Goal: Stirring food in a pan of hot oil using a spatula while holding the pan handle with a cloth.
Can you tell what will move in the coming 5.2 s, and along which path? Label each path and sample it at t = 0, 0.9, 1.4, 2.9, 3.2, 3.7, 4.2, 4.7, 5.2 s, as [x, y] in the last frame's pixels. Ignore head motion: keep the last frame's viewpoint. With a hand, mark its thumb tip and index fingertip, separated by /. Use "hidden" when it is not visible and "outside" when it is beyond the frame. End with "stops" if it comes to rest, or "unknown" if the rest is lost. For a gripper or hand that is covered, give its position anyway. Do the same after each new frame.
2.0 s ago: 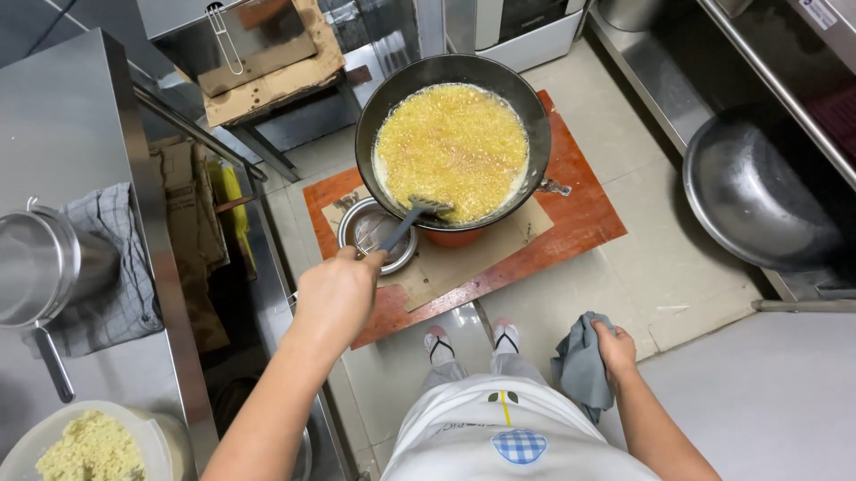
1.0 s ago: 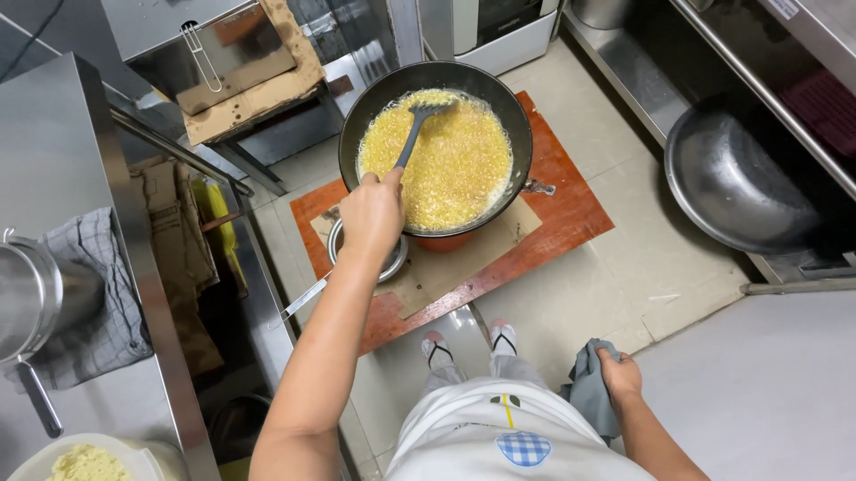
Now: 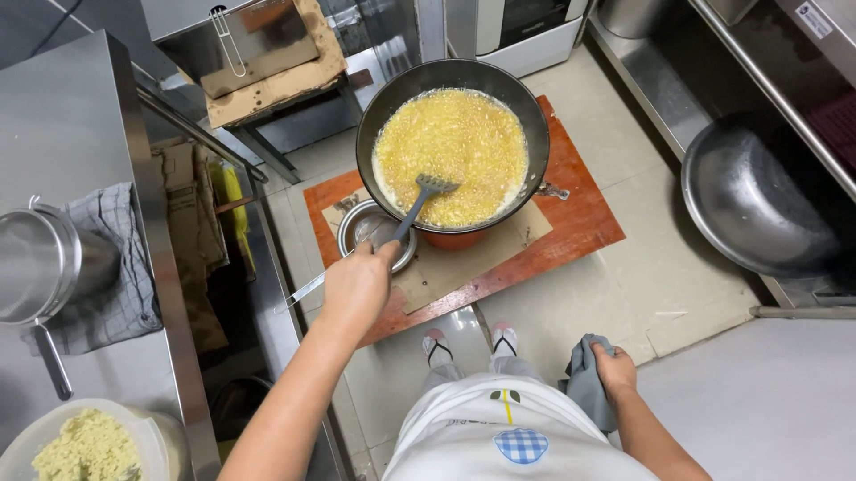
grey slotted spatula: [416, 207] [424, 214] [441, 156] [388, 230] [403, 222] [425, 171] [434, 141] [422, 190] [388, 216]
left hand: [372, 276]/[393, 243] [375, 263]/[397, 245] [414, 203]/[419, 192] [330, 280]/[353, 265] [352, 273]/[375, 253] [398, 214]/[403, 204] [406, 196]/[417, 176] [379, 260]/[402, 225] [341, 267]/[352, 252]

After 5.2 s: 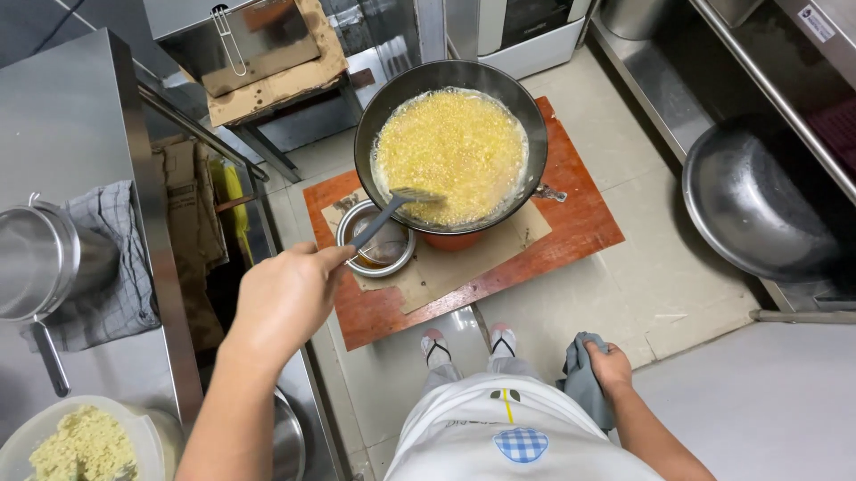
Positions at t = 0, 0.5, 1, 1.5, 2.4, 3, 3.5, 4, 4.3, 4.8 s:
grey slotted spatula: [384, 215] [411, 215] [423, 150] [439, 152] [390, 215] [397, 190] [432, 134] [410, 150] [395, 173] [383, 208]
left hand: [337, 266]/[348, 251] [354, 269]/[382, 246] [397, 199]/[403, 187] [415, 206]/[422, 187] [336, 271]/[355, 253] [360, 240]/[376, 217] [394, 184]/[410, 168] [371, 207]/[388, 184] [361, 237]/[378, 208] [348, 259]/[358, 243]
right hand: [587, 339]/[591, 353] [589, 341]/[606, 348] [594, 347]/[600, 358] [594, 348]/[604, 356] [587, 340]/[592, 351] [587, 342]/[599, 351] [593, 348]/[613, 354] [589, 342]/[601, 351] [586, 338]/[591, 350] [584, 337]/[592, 347]

